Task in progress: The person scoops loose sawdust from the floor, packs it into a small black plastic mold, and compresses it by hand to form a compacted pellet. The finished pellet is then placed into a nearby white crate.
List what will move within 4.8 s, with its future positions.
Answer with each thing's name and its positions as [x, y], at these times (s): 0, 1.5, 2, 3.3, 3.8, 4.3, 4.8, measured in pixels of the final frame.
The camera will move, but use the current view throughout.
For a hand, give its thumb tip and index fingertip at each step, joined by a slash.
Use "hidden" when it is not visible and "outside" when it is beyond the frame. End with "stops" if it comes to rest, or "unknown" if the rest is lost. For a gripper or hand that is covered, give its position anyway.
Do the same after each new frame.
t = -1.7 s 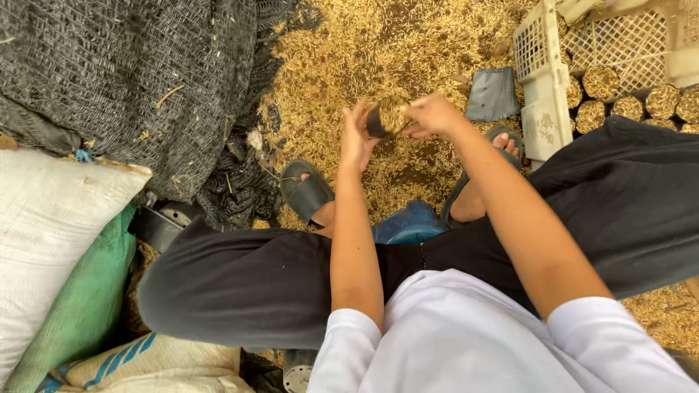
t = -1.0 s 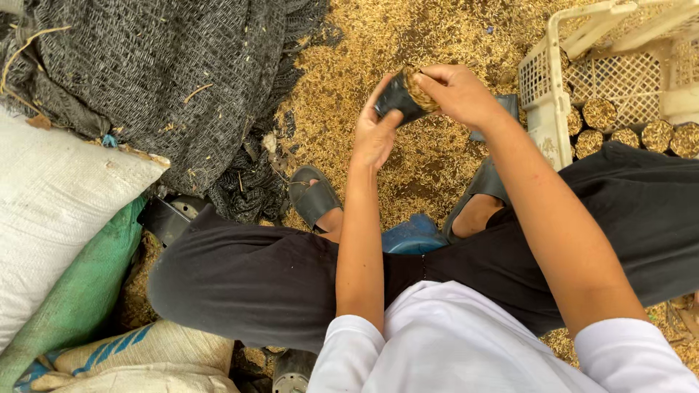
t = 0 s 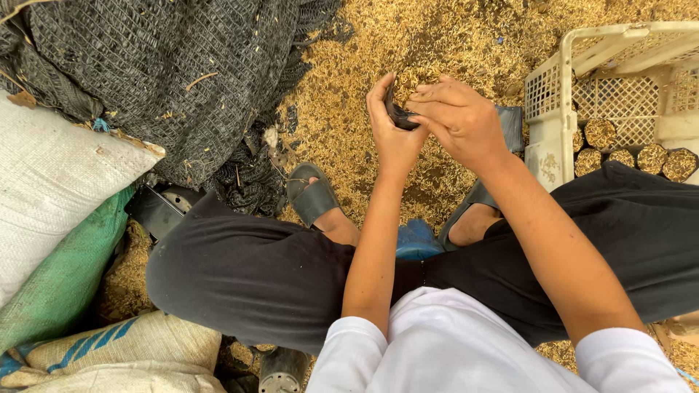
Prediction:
black plastic bag filled with sawdust: [411, 96] [451, 112] [634, 91] [593, 81] stops
empty black plastic bag: [510, 127] [510, 127] [510, 127] [486, 140] [484, 108] [443, 107] [436, 103]
left hand: [426, 111]/[391, 76] [452, 142]/[396, 86] [430, 149]/[394, 107] [375, 162]/[355, 143] [417, 155]/[400, 135] [443, 124]/[439, 98] [423, 120]/[426, 112]
right hand: [414, 119]/[412, 107] [429, 109]/[427, 119] [614, 97]/[598, 105] [481, 136]/[495, 120] [489, 108]/[494, 104] [442, 110]/[451, 104] [437, 110]/[443, 101]

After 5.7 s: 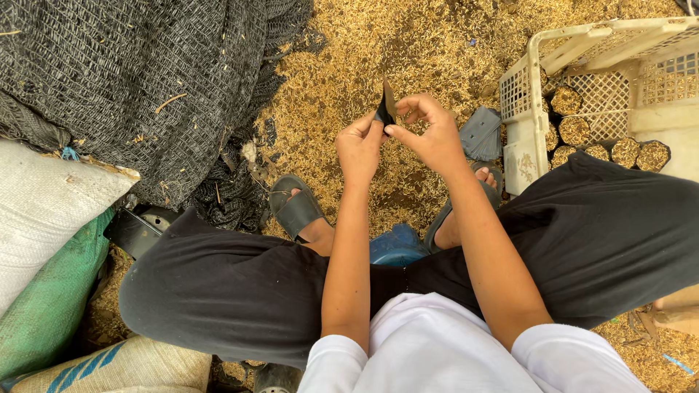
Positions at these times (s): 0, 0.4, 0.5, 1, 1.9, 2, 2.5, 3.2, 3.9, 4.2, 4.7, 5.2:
empty black plastic bag: [386, 107] [388, 115] [388, 109] [394, 108] [388, 126] [391, 127] [387, 137] [386, 126] [381, 132] [382, 137] [384, 146] [385, 156]
left hand: [380, 118]/[384, 106] [381, 121]/[381, 109] [384, 124]/[379, 106] [372, 123]/[375, 107] [369, 127]/[370, 117] [371, 127]/[372, 118] [375, 139]/[353, 126] [368, 134]/[370, 116] [367, 134]/[365, 125] [362, 133]/[362, 123] [370, 137]/[368, 136] [373, 146]/[374, 143]
right hand: [393, 127]/[400, 110] [399, 121]/[403, 111] [398, 119]/[400, 112] [407, 120]/[410, 102] [412, 130]/[412, 116] [406, 126]/[403, 112] [398, 135]/[398, 133] [400, 130]/[403, 114] [390, 130]/[389, 110] [394, 140]/[394, 130] [398, 151]/[397, 145] [393, 152]/[392, 141]

